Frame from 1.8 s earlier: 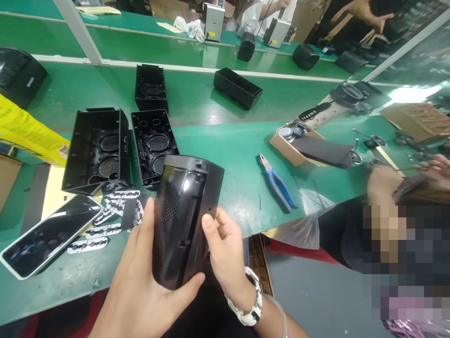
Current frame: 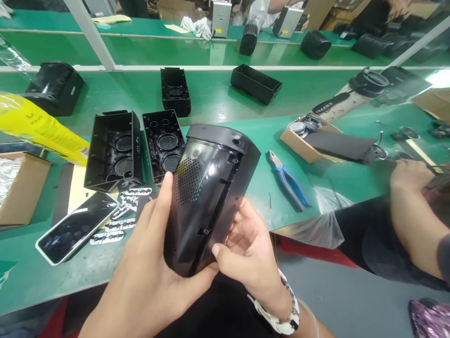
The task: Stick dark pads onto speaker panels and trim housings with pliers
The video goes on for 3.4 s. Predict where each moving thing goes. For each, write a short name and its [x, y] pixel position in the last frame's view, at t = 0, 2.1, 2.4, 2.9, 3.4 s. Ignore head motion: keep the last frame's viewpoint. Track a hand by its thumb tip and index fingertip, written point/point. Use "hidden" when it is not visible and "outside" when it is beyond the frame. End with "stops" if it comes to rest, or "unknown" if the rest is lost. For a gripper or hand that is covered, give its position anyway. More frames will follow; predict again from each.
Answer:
black plastic speaker housing: [208, 199] [181, 230] [189, 233] [212, 223] [228, 197]
left hand: [210, 252]/[168, 176] [195, 285]/[156, 200] [205, 251]/[174, 199] [232, 253]/[202, 197] [214, 176]/[215, 188]
right hand: [212, 249]/[217, 212] [184, 262]/[193, 214] [200, 202]/[204, 221] [224, 210]/[236, 227] [251, 231]/[246, 212]

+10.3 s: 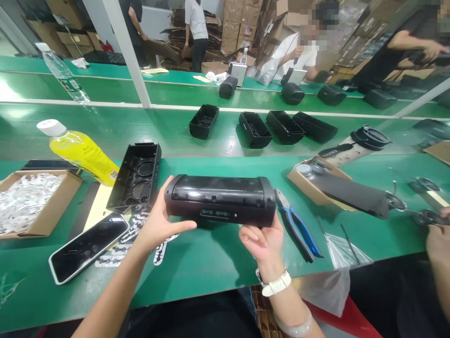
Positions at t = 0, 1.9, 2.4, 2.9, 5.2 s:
black plastic speaker housing: [220, 200] [217, 211] [217, 211] [217, 211] hidden
dark oval adhesive pad: hidden [204, 275] [206, 275] [207, 266] hidden
left hand: [195, 219]/[171, 177] [191, 281]/[198, 285] [182, 277]/[198, 287] [187, 267]/[200, 272] unknown
right hand: [271, 208]/[266, 205] [206, 281]/[192, 246] unknown

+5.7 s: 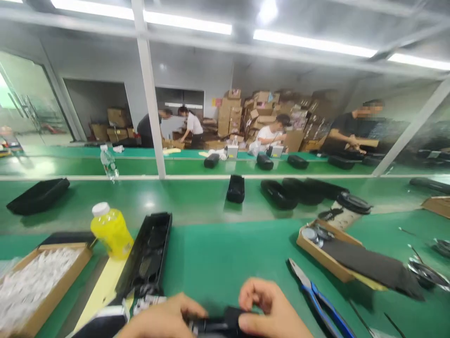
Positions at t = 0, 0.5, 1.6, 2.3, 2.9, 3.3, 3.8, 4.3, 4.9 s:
black plastic speaker housing: [221, 325] [222, 332] [217, 334] [229, 326] [229, 327] [229, 326] [229, 329] [229, 327] [227, 331]
dark oval adhesive pad: hidden [232, 327] [231, 337] [242, 330] [241, 328] [241, 328] [242, 332] [241, 329] [239, 333]
left hand: outside/[207, 320] outside outside outside outside outside outside/[258, 335] [245, 337]/[258, 337] outside
right hand: [238, 314]/[240, 304] [234, 317]/[235, 324] [226, 337]/[225, 329] [264, 331]/[253, 327] [262, 326]/[253, 329] [262, 330]/[254, 331] [262, 332]/[255, 336] [262, 327]/[257, 332] [263, 335]/outside

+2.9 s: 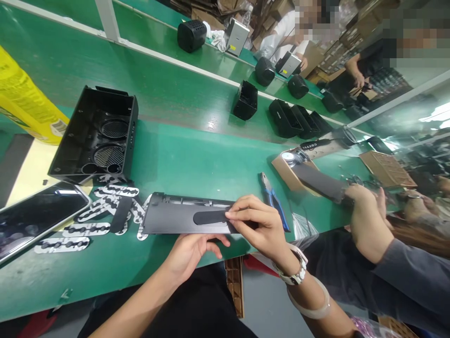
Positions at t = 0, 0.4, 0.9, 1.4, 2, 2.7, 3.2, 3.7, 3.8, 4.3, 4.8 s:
black plastic speaker housing: [199, 216] [199, 215] [199, 217] [200, 216] [198, 219] [196, 210] [198, 216] [208, 211] [200, 206] [203, 193] [205, 192]
blue-handled pliers: [273, 200] [273, 200] [273, 200] [273, 200] [273, 200] [273, 200] [273, 200] [273, 200] [273, 200] [272, 197] [298, 199]
left hand: [214, 228]/[226, 224] [214, 226]/[224, 226] [214, 225]/[225, 220] [213, 222]/[225, 221] [215, 224]/[223, 223] [230, 227]/[222, 220] [237, 229]/[230, 226] [210, 213]/[229, 197] [212, 185]/[222, 178] [209, 169]/[213, 167] [208, 170]/[203, 173]
right hand: [233, 217]/[226, 219] [233, 219]/[226, 220] [232, 221]/[226, 223] [233, 217]/[228, 221] [233, 222]/[230, 230] [227, 218]/[224, 220] [228, 212]/[226, 214] [269, 194]/[262, 189] [274, 203]/[273, 196] [268, 207]/[272, 207] [310, 212]/[273, 200]

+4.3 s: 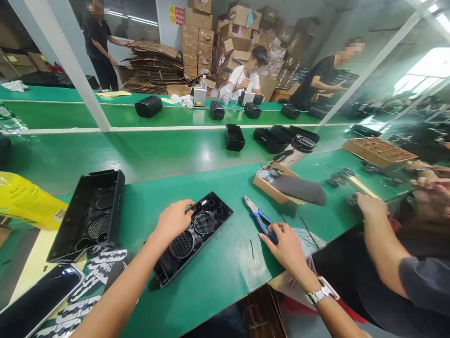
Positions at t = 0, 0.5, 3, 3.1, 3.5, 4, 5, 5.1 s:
blue-handled pliers: [262, 221] [259, 223] [226, 244] [222, 246] [202, 257] [197, 261] [192, 269] [192, 270]
left hand: [191, 212]/[196, 208] [190, 213]/[189, 217] [177, 231]/[177, 222] [173, 227]/[173, 223] [168, 230]/[180, 225] [168, 232]/[180, 226] [164, 237]/[167, 236] [166, 238]/[167, 237]
right hand: [261, 231]/[267, 230] [270, 234]/[247, 228] [225, 253]/[235, 262] unknown

